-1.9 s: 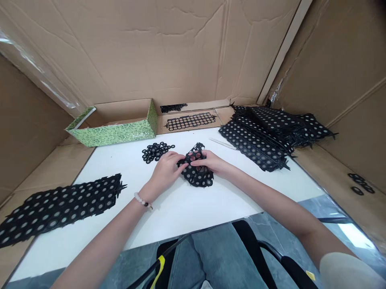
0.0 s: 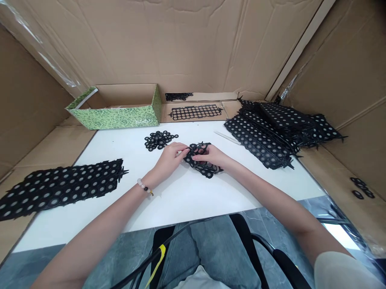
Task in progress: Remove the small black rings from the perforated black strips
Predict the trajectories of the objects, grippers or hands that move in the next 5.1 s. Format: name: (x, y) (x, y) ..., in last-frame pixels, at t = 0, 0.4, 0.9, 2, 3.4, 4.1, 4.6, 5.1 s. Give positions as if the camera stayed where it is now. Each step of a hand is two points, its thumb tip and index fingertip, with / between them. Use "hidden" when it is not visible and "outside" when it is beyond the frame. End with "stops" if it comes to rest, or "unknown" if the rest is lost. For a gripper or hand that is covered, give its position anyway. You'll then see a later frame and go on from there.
perforated black strip: (201, 160) (200, 158) (202, 160) (199, 159) (198, 155) (199, 154) (197, 149) (196, 146)
left hand: (190, 149)/(192, 154) (157, 130)/(163, 132) (193, 158)/(193, 152) (161, 138)/(164, 139) (182, 141)/(184, 144) (181, 144)/(181, 143) (191, 155)/(190, 157) (191, 153)/(190, 152)
right hand: (191, 159)/(194, 157) (193, 157)/(198, 157) (192, 155)/(192, 156) (194, 158)/(195, 153) (198, 155)/(195, 146) (197, 154)/(195, 144) (194, 156)/(193, 138) (195, 153)/(196, 137)

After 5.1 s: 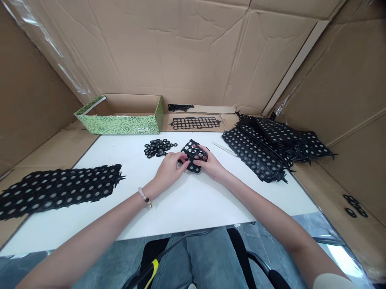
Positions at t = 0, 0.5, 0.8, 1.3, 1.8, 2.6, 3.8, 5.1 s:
perforated black strip: (194, 156) (193, 156) (194, 156) (195, 151) (194, 154) (200, 149) (196, 155) (192, 155)
left hand: (189, 162)/(188, 161) (190, 160)/(189, 160) (189, 163)/(191, 163) (184, 152)/(185, 155) (187, 159)/(187, 160) (182, 156)/(180, 166) (187, 160)/(185, 160) (186, 156)/(187, 155)
right hand: (193, 163)/(194, 147) (192, 163)/(193, 145) (188, 165)/(192, 144) (194, 157)/(196, 135) (192, 163)/(193, 141) (203, 154)/(205, 137) (194, 164)/(192, 152) (193, 162)/(195, 150)

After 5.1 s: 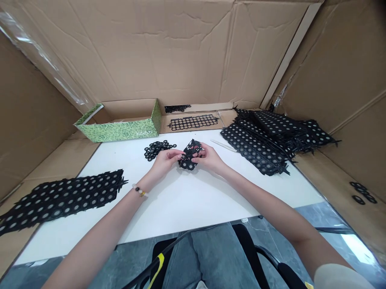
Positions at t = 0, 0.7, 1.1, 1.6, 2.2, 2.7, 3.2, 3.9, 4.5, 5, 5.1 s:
perforated black strip: (191, 155) (192, 151) (196, 150) (192, 151) stops
small black ring: hidden hidden hidden hidden hidden hidden hidden (184, 165) (157, 139) hidden hidden
left hand: (185, 156)/(185, 155) (185, 160)/(190, 159) (172, 149)/(175, 148) (181, 155)/(184, 151) (189, 162)/(191, 160) (182, 154)/(185, 158) (158, 146)/(159, 141) (192, 166)/(192, 164) (159, 140)/(162, 141) (190, 165)/(189, 160) (189, 165)/(189, 160)
right hand: (192, 161)/(193, 149) (193, 163)/(190, 149) (200, 153)/(202, 143) (196, 157)/(195, 149) (191, 162)/(188, 154) (196, 162)/(194, 152) (199, 157)/(199, 149) (190, 166)/(191, 148) (198, 161)/(197, 149) (194, 160)/(194, 151) (192, 161)/(194, 152)

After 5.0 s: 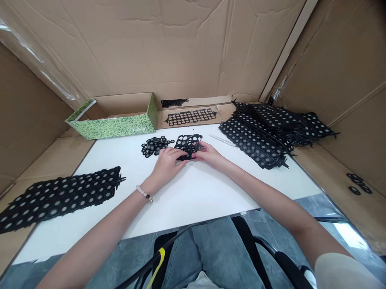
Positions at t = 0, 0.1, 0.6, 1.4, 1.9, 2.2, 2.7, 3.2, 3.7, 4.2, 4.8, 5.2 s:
perforated black strip: (188, 146) (188, 147) (191, 147) (190, 150) (192, 148) (192, 148) (192, 149) (193, 151) (195, 147) (195, 146) (197, 149) (198, 148)
left hand: (188, 160)/(187, 156) (187, 160)/(187, 156) (187, 158)/(188, 156) (152, 141)/(154, 141) (188, 163)/(187, 157) (188, 159)/(188, 157) (181, 150)/(183, 150) (154, 144)/(156, 137) (189, 161)/(187, 158) (189, 159)/(188, 158) (159, 140)/(159, 135) (188, 160)/(186, 155)
right hand: (192, 156)/(192, 147) (190, 156)/(192, 147) (189, 157)/(194, 148) (195, 156)/(196, 149) (196, 154)/(195, 148) (193, 154)/(193, 148) (194, 154)/(193, 149) (196, 152)/(197, 153) (190, 158)/(192, 155) (188, 158)/(195, 156) (194, 155)/(200, 150) (191, 155)/(192, 146)

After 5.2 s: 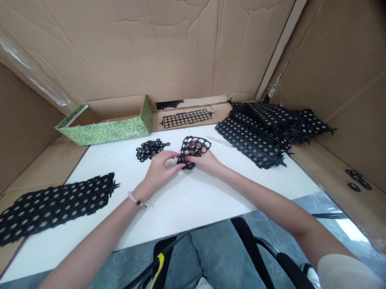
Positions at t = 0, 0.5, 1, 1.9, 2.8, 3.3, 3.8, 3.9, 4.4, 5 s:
perforated black strip: (194, 150) (195, 151) (193, 150) (192, 148) (199, 141) (198, 142) (196, 142) (196, 144) (199, 144) (193, 151)
left hand: (184, 163)/(181, 158) (154, 144)/(158, 142) (185, 163)/(183, 160) (178, 158)/(177, 156) (179, 161)/(182, 156) (171, 156)/(174, 155) (167, 151)/(169, 144) (178, 158)/(178, 152) (185, 163)/(187, 158) (155, 143)/(159, 143)
right hand: (187, 159)/(187, 148) (191, 157)/(190, 148) (190, 157)/(188, 145) (193, 159)/(192, 146) (201, 149)/(199, 139) (200, 152)/(199, 142) (196, 150)/(197, 145) (191, 152)/(195, 147) (187, 158)/(192, 155) (192, 156)/(192, 148)

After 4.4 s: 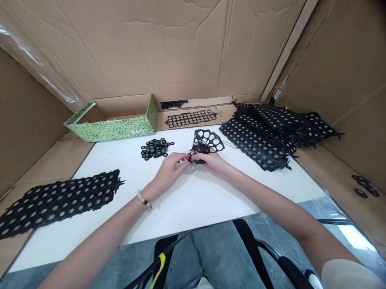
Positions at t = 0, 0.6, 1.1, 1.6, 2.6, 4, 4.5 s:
perforated black strip: (204, 144) (198, 151) (203, 145) (201, 150) (201, 149) (200, 144) (202, 143)
small black ring: hidden hidden hidden hidden hidden (185, 157) (156, 147)
left hand: (189, 163)/(191, 158) (161, 142)/(164, 142) (191, 162)/(191, 158) (165, 145)/(170, 147) (193, 169)/(190, 164) (186, 155)/(187, 153) (161, 145)/(161, 140)
right hand: (192, 157)/(197, 155) (197, 156)/(197, 148) (196, 153)/(197, 148) (192, 161)/(193, 152) (193, 164)/(195, 150) (195, 155)/(195, 144) (200, 150)/(203, 143)

